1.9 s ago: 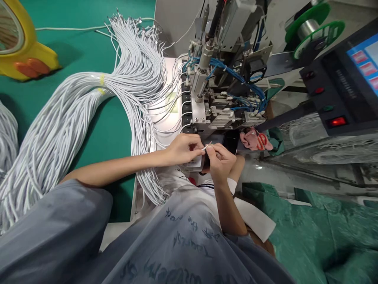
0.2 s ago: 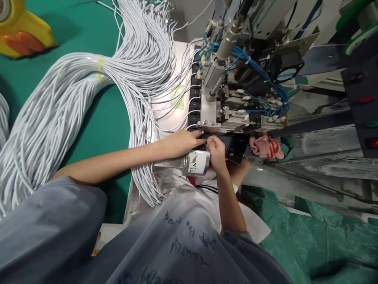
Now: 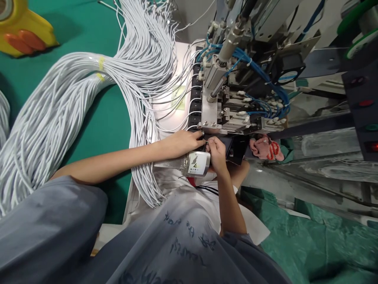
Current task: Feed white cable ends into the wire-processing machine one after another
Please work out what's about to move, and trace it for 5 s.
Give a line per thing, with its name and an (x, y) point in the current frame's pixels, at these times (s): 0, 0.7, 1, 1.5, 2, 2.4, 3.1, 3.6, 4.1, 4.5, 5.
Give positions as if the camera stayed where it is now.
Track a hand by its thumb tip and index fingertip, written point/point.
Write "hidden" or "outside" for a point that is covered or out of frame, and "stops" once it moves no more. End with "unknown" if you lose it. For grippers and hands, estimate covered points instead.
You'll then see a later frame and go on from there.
white cable: (206, 142) (201, 141) (196, 126) hidden hidden hidden hidden hidden hidden hidden hidden
white cable: hidden hidden hidden hidden hidden (217, 169) (217, 167) (215, 164) (212, 159) (207, 142) (206, 141)
left hand: (195, 143)/(204, 140) (185, 140)/(184, 145) (183, 129)/(186, 130) (200, 162)/(201, 162) (217, 174)/(217, 165) (215, 168)/(215, 172) (215, 169)/(216, 173) (212, 165)/(212, 168) (208, 158)/(208, 160) (201, 143)/(194, 146) (196, 142)/(205, 140)
right hand: (209, 138)/(208, 146) (215, 138)/(213, 148) (173, 168)/(170, 171) (152, 170)/(147, 172) unknown

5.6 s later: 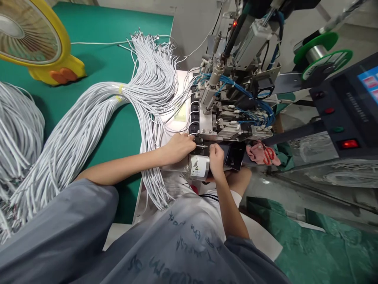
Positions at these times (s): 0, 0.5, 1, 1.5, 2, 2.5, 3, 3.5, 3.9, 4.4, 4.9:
white cable: hidden hidden (212, 162) (213, 161) (213, 161) (212, 159) (211, 159) (210, 160) (210, 160) (208, 156) (204, 148)
left hand: (186, 144)/(186, 148) (191, 144)/(189, 147) (210, 163)/(213, 161) (210, 161)/(210, 164) (208, 159)/(210, 164) (208, 161)/(212, 165) (206, 160)/(208, 163) (208, 161)/(209, 164) (208, 161)/(208, 165) (201, 155)/(204, 157) (197, 149)/(196, 151)
right hand: (211, 146)/(210, 153) (165, 177)/(165, 187) (217, 163)/(215, 162) (231, 157)/(218, 160) (222, 162)/(216, 160) (217, 159)/(215, 163) (215, 159)/(210, 164) (215, 158)/(210, 162) (214, 158)/(210, 163) (212, 155)/(211, 164) (208, 147)/(208, 153)

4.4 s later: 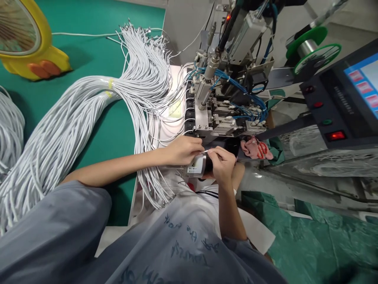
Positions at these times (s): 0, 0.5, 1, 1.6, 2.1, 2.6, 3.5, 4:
white cable: (205, 151) (200, 144) (201, 143) (195, 143) hidden hidden hidden hidden
left hand: (198, 151)/(201, 153) (193, 145)/(192, 147) (188, 145)/(199, 142) (183, 143)/(182, 147) (190, 144)/(193, 145) (208, 162)/(208, 165) (203, 158)/(198, 161) (199, 153)/(197, 158)
right hand: (210, 150)/(208, 159) (205, 143)/(204, 148) (204, 140)/(203, 147) (204, 140)/(203, 148) (167, 183)/(166, 189) (220, 162)/(212, 161) (210, 160)/(207, 160) (209, 156)/(207, 162)

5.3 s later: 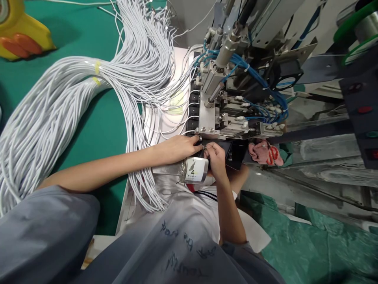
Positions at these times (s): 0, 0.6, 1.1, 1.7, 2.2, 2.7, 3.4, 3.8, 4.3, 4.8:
white cable: (204, 147) (192, 135) hidden hidden hidden hidden hidden hidden hidden hidden
white cable: hidden hidden hidden (177, 158) (212, 161) stops
left hand: (192, 147)/(200, 146) (181, 137)/(182, 140) unknown
right hand: (207, 144)/(206, 152) (214, 158)/(209, 162) (147, 160)/(143, 158) (196, 180)/(193, 178) (216, 163)/(213, 159) (214, 161)/(212, 166) (213, 160)/(211, 163) (214, 158)/(210, 162) (213, 161)/(210, 166) (215, 159)/(213, 165)

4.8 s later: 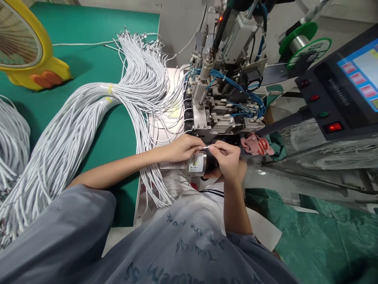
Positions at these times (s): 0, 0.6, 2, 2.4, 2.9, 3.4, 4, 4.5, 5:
white cable: (206, 148) (205, 148) (203, 143) (200, 142) (201, 143) (201, 142) (190, 132) hidden hidden
white cable: hidden hidden hidden hidden hidden hidden hidden (159, 175) (182, 171)
left hand: (201, 147)/(204, 152) (203, 150)/(203, 153) (203, 146)/(202, 148) (195, 144)/(193, 146) (191, 144)/(198, 143) (191, 143)/(197, 142) (182, 140)/(185, 137) (195, 144)/(192, 145) (213, 178)/(214, 170)
right hand: (210, 146)/(209, 151) (207, 147)/(206, 154) (206, 142)/(202, 146) (208, 140)/(205, 146) (204, 140)/(204, 147) unknown

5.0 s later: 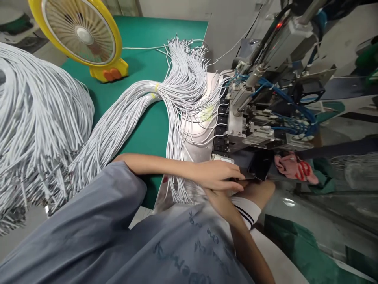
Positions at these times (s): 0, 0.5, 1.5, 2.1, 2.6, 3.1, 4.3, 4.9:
white cable: (207, 174) (247, 176) (241, 175) (241, 175) (240, 171) (239, 170) (229, 151) (225, 150)
left hand: (242, 190)/(242, 182) (243, 175)/(241, 180) (241, 176)/(239, 180) (242, 179)/(240, 181) (235, 170)/(247, 168) (235, 169)/(242, 168) (215, 149)/(225, 150) (212, 150)/(210, 152)

